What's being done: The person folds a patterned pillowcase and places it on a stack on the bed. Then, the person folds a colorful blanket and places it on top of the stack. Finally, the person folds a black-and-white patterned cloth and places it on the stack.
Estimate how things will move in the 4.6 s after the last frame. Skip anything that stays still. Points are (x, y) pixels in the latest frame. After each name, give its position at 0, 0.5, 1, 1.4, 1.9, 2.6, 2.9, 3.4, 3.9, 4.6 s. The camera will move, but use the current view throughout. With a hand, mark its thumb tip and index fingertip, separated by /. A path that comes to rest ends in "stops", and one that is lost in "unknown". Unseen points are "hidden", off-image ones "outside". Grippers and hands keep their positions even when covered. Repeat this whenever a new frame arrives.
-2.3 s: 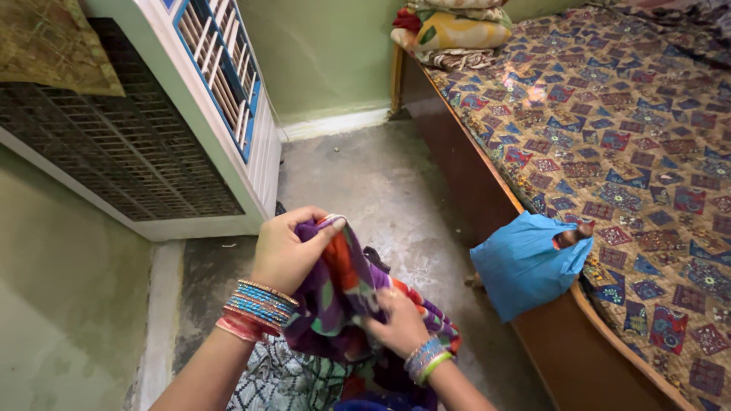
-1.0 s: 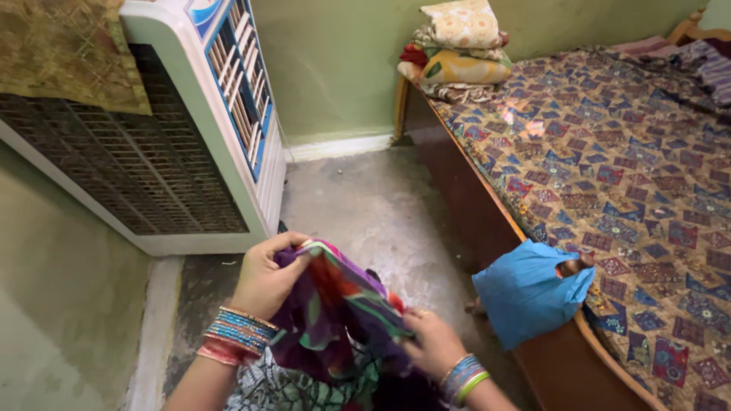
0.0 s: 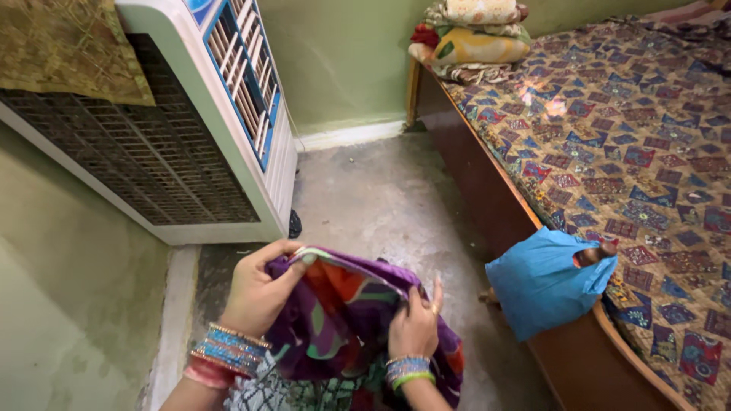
purple floral cloth: (348, 320) (387, 313) (404, 316) (430, 346) (407, 318) (399, 305) (404, 300) (367, 340) (364, 339) (385, 329)
left hand: (312, 258)/(311, 258) (315, 249)/(314, 244) (317, 266)/(307, 259) (437, 298)/(431, 288) (391, 253)/(397, 237) (340, 225)/(329, 225) (341, 226)/(334, 226) (367, 258)/(360, 253) (346, 275)/(334, 269) (352, 264)/(342, 260)
right hand: (407, 305)/(411, 290) (526, 228)/(528, 227) (525, 242)/(512, 244) (441, 267)/(437, 259) (485, 305)/(475, 289) (548, 247)/(542, 237) (558, 185)/(555, 187) (359, 285)/(359, 276) (392, 298)/(394, 298) (471, 273)/(471, 253)

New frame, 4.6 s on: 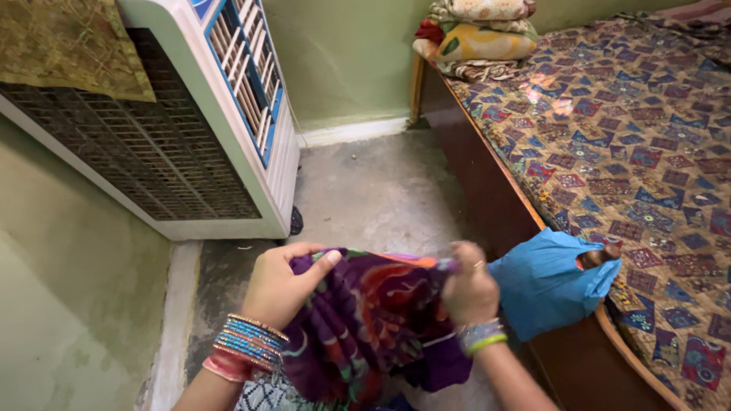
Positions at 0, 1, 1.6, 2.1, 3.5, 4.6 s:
purple floral cloth: (368, 322) (329, 330) (334, 327) (346, 333) (361, 306) (327, 327)
left hand: (333, 258)/(324, 254) (313, 246)/(305, 246) (275, 245)/(268, 243) (254, 242)/(249, 243) (291, 247)/(288, 242) (285, 247)/(287, 248)
right hand: (454, 268)/(455, 248) (336, 312)/(342, 306) (405, 279)/(423, 257) (473, 295)/(468, 278) (461, 240)/(463, 222) (436, 279)/(438, 270)

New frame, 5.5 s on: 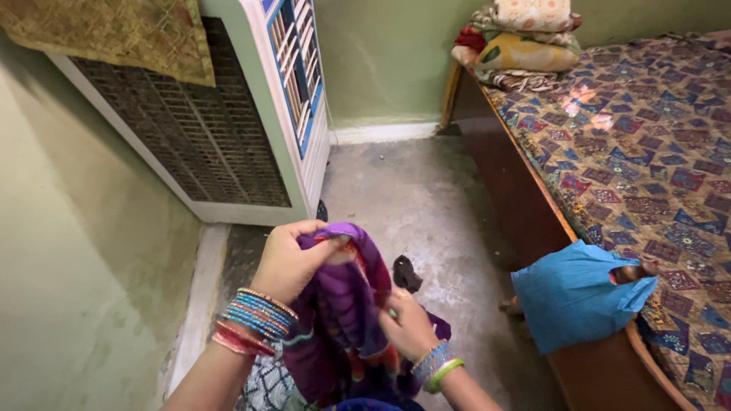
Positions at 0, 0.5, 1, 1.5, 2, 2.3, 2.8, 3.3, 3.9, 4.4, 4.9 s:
purple floral cloth: (340, 317) (328, 321) (358, 302) (397, 317) (430, 345) (424, 341) (417, 345) (390, 343) (357, 328) (341, 331) (350, 324)
left hand: (341, 243)/(343, 241) (317, 241)/(318, 242) (279, 232)/(281, 227) (318, 262)/(294, 228) (410, 294)/(421, 277) (401, 281)/(400, 274) (412, 288)/(415, 278) (358, 283)/(373, 272) (337, 285)/(352, 275) (338, 282)/(348, 276) (315, 267)/(319, 257)
right hand: (378, 306)/(375, 300) (375, 365)/(384, 351) (488, 282)/(490, 271) (508, 274)/(499, 259) (445, 302)/(444, 283) (513, 315)/(507, 301) (417, 320)/(423, 302) (482, 346)/(474, 336) (383, 356)/(379, 332) (375, 317)/(372, 306) (406, 264)/(406, 259)

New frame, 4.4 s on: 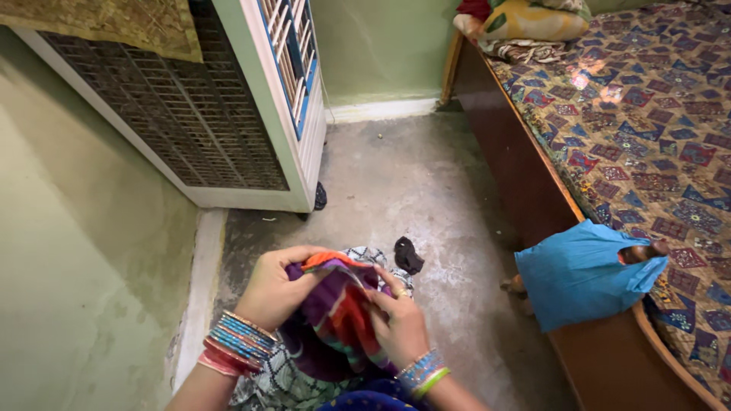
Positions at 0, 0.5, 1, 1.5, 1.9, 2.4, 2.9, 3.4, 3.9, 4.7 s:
purple floral cloth: (337, 320) (346, 312) (377, 299) (418, 318) (417, 303) (414, 306) (393, 312) (396, 300) (419, 286) (468, 316)
left hand: (332, 270)/(342, 263) (307, 255)/(312, 244) (331, 249)/(322, 231) (406, 263)/(417, 250) (392, 228)/(391, 225) (411, 243)/(416, 241) (389, 245)/(394, 241) (339, 212)/(337, 211) (352, 203)/(347, 202) (444, 277)/(449, 267)
right hand: (371, 304)/(368, 292) (403, 249)/(402, 243) (469, 238)/(465, 229) (425, 267)/(431, 247) (497, 290)/(500, 277) (466, 287)/(459, 273) (418, 335)/(425, 321) (474, 339)/(491, 325) (538, 289)/(553, 294) (580, 285)/(577, 281)

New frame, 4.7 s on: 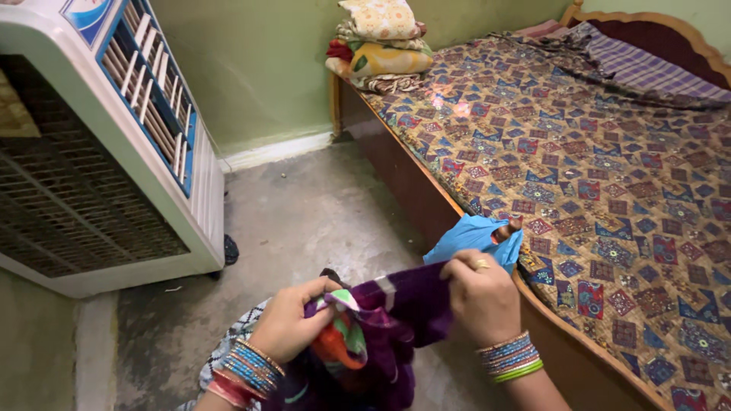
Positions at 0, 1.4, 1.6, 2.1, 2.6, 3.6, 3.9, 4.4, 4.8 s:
purple floral cloth: (365, 340) (332, 360) (328, 359) (317, 367) (308, 357) (344, 332) (350, 329) (350, 326) (345, 334)
left hand: (334, 308)/(340, 296) (315, 349)/(324, 328) (299, 347)/(314, 326) (286, 357)/(300, 337) (280, 340)/(282, 317) (323, 294)/(326, 270) (334, 299)/(338, 278) (322, 289)/(315, 276) (338, 287)/(332, 277)
right hand: (456, 279)/(452, 277) (373, 311)/(360, 302) (376, 291)/(361, 286) (352, 289)/(340, 289) (344, 285)/(342, 275) (400, 339)/(401, 327) (373, 282)/(377, 262) (400, 268)/(393, 258) (356, 314)/(365, 296)

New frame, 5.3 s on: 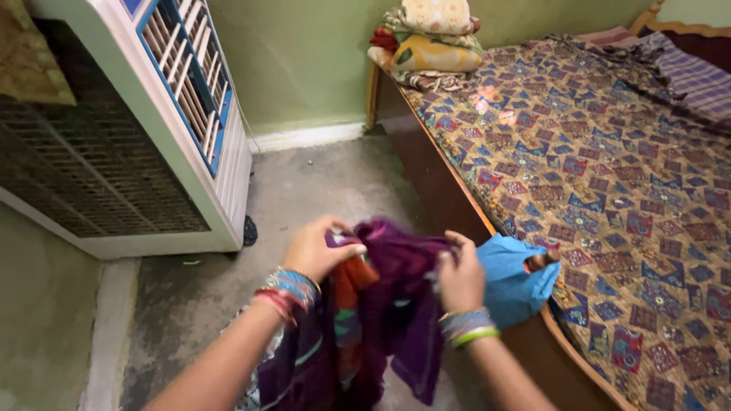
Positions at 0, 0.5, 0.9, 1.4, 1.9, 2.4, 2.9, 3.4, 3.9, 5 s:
purple floral cloth: (365, 308) (364, 310) (345, 344) (360, 349) (350, 329) (371, 278) (333, 276) (323, 286) (341, 303) (310, 308)
left hand: (356, 250)/(342, 236) (298, 318)/(292, 310) (356, 312)/(358, 298) (353, 321)/(365, 304) (359, 245)/(358, 234) (298, 183)/(311, 155) (334, 167)/(342, 136) (299, 184)/(306, 154) (312, 176)/(306, 147) (319, 190)/(309, 163)
right hand: (445, 251)/(450, 235) (444, 290)/(449, 288) (363, 317)/(368, 313) (388, 330)/(394, 302) (375, 268)/(386, 257) (474, 246)/(473, 233) (365, 295)/(401, 257) (385, 302)/(420, 261) (457, 301)/(451, 297) (346, 305)/(372, 278)

